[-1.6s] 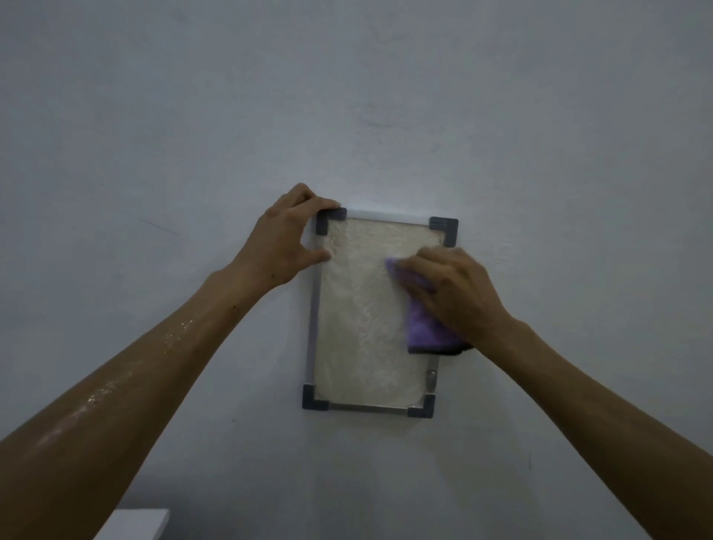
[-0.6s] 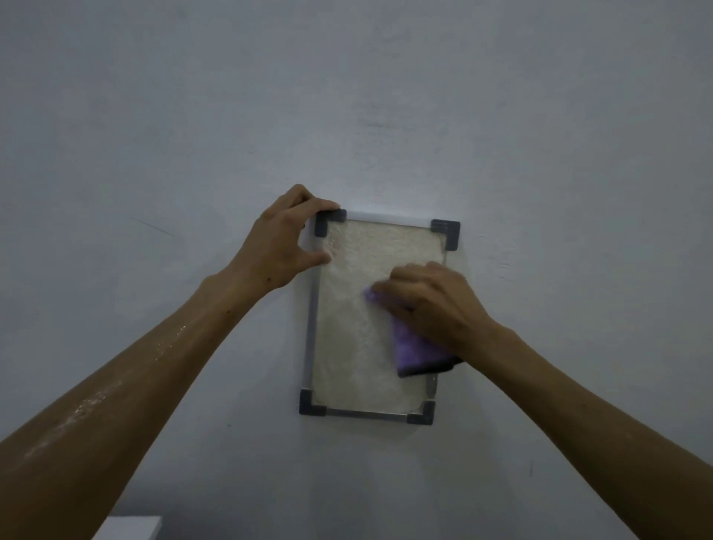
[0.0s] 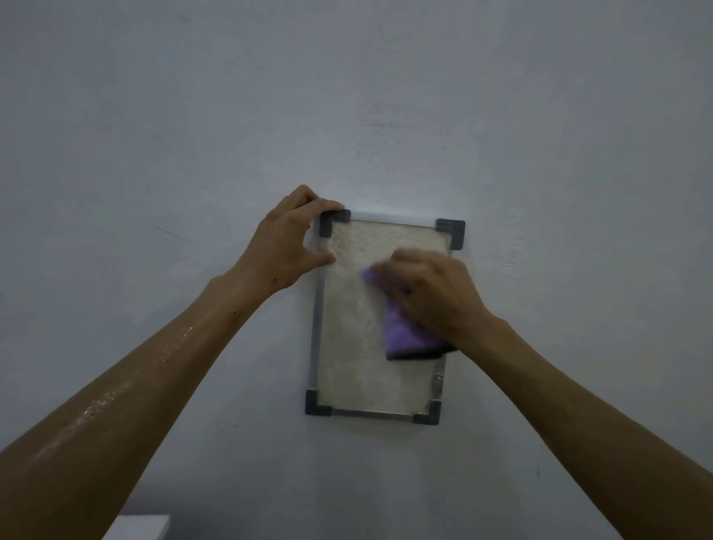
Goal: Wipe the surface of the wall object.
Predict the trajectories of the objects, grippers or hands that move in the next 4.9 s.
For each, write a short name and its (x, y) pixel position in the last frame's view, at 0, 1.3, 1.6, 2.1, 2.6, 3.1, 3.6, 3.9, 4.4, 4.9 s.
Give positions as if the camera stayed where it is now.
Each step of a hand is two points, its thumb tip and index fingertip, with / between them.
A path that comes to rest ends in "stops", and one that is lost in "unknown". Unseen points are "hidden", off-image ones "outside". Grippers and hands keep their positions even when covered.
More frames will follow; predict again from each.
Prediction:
purple cleaning cloth: (408, 332) (379, 348) (377, 340) (368, 307) (367, 326) (372, 345) (381, 348) (379, 352) (381, 365) (383, 358)
left hand: (336, 261)/(339, 207) (327, 264)/(337, 203) (324, 267)/(339, 204) stops
right hand: (376, 276)/(378, 268) (334, 301)/(333, 291) (333, 290)/(331, 279) (341, 248)/(344, 241) (341, 270)/(344, 259) (333, 292)/(334, 283) (333, 296)/(332, 286) (335, 298)/(335, 290) (340, 311)/(342, 300) (364, 305)/(367, 296)

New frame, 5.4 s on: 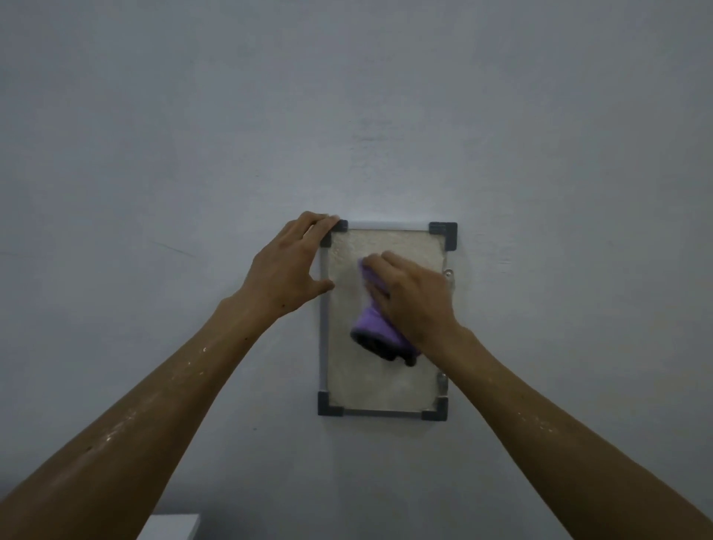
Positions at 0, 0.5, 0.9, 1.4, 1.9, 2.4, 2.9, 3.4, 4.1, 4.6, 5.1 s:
purple cleaning cloth: (379, 327) (390, 339) (402, 363) (393, 360) (391, 345) (387, 349) (401, 367) (445, 327) (456, 315) (471, 357) (454, 362)
right hand: (364, 275)/(368, 268) (372, 287)/(378, 282) (362, 309)/(369, 305) (369, 306)/(380, 305) (399, 281)/(411, 291) (400, 286)/(412, 297) (400, 305)/(414, 311) (434, 270)/(442, 266) (433, 261)/(441, 255) (427, 302)/(437, 300) (430, 306)/(442, 304)

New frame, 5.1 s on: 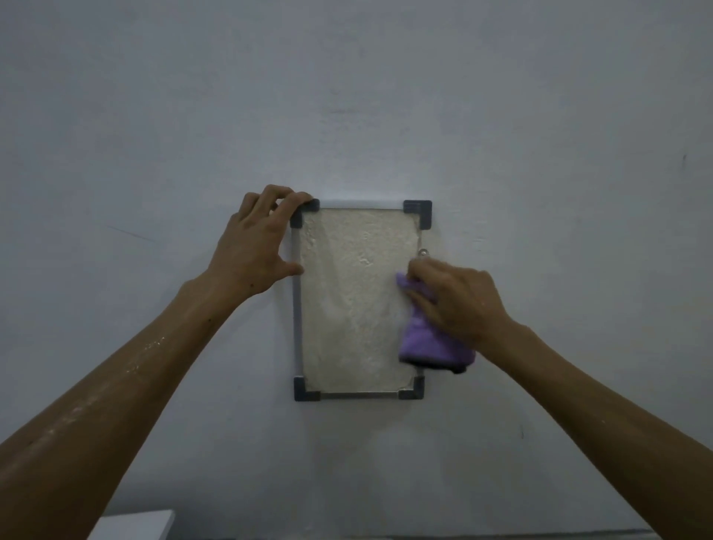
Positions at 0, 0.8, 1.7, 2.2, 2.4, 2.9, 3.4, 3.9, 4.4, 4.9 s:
purple cleaning cloth: (430, 341) (334, 376) (280, 339) (285, 309) (290, 342) (296, 329) (313, 340) (310, 318) (330, 321) (333, 340)
left hand: (306, 274)/(306, 198) (350, 300)/(346, 302) (321, 296)/(317, 288) (312, 260)/(306, 252) (321, 302)/(321, 292) (325, 280)/(321, 272) (344, 297)/(341, 290) (340, 270)/(336, 263) (357, 273)/(350, 267) (376, 301)/(368, 297)
right hand: (405, 285)/(417, 283) (348, 321)/(344, 311) (424, 263)/(431, 268) stops

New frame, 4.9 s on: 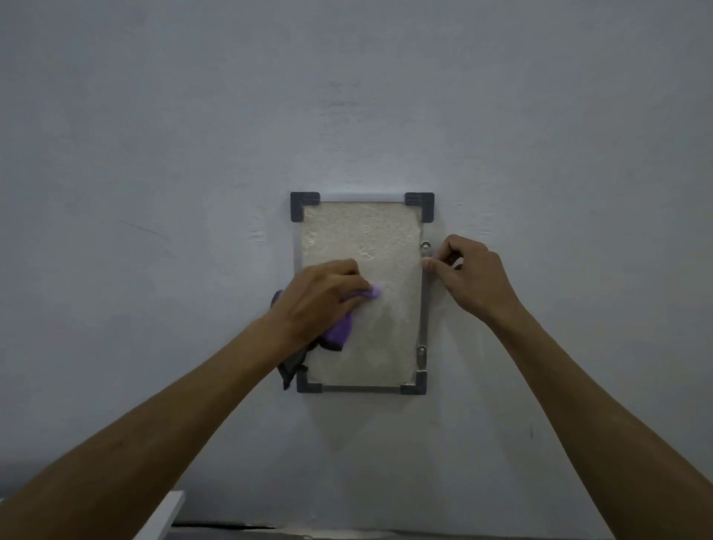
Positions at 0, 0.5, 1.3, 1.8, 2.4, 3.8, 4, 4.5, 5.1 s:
purple cleaning cloth: (331, 334) (336, 304) (359, 306) (377, 334) (385, 324) (387, 268) (386, 290) (390, 317) (398, 345)
left hand: (374, 295)/(368, 292) (377, 261)/(368, 256) (384, 256)/(373, 254) (410, 285)/(399, 285) (408, 271)/(401, 271) (420, 209)/(406, 211) (423, 239)/(411, 237) (421, 262)/(411, 262) (427, 282)/(412, 290)

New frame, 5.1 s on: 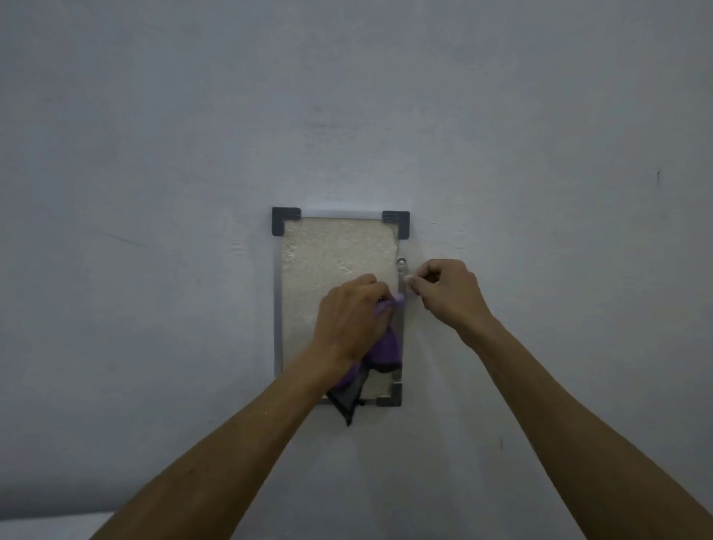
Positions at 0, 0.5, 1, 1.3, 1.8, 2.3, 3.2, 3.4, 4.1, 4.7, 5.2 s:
purple cleaning cloth: (373, 356) (389, 371) (372, 366) (348, 373) (353, 365) (327, 367) (318, 364) (327, 361) (305, 353) (314, 383) (295, 383)
left hand: (402, 296)/(388, 303) (376, 319)/(398, 302) (283, 287)/(270, 276) (276, 305)/(267, 296) (275, 305)/(269, 296) (276, 305)/(270, 298) (277, 286)/(269, 280) (277, 285)/(270, 280) (273, 288)/(269, 285) (274, 288)/(269, 284) (277, 299)/(271, 293)
right hand: (409, 276)/(411, 285) (386, 296)/(397, 298) (392, 297)/(399, 302) (356, 304)/(363, 309) (384, 302)/(389, 307) (339, 300)/(344, 304) (325, 293)/(330, 295) (343, 294)/(350, 294) (317, 284)/(326, 279) (287, 315)/(293, 310) (287, 311)/(299, 316)

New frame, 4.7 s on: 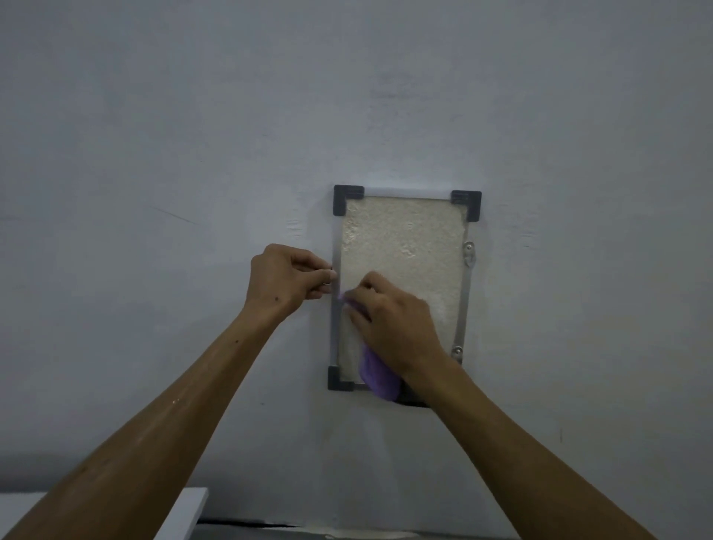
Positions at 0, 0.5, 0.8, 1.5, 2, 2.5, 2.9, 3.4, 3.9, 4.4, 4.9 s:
purple cleaning cloth: (379, 371) (358, 370) (380, 372) (360, 369) (393, 368) (416, 369) (417, 370) (419, 371) (394, 381) (428, 387) (477, 366)
left hand: (333, 271)/(327, 266) (335, 283)/(328, 276) (335, 283)/(329, 279) (334, 286)/(329, 283) (339, 289)/(329, 285) stops
right hand: (350, 299)/(353, 295) (349, 295)/(359, 301) (392, 293)/(402, 303) (369, 289)/(380, 297) (408, 289)/(418, 299) (441, 292)/(450, 301) (433, 292)/(441, 303) (443, 295)/(453, 304) (409, 301)/(417, 309) (416, 306)/(428, 312) (444, 293)/(458, 294)

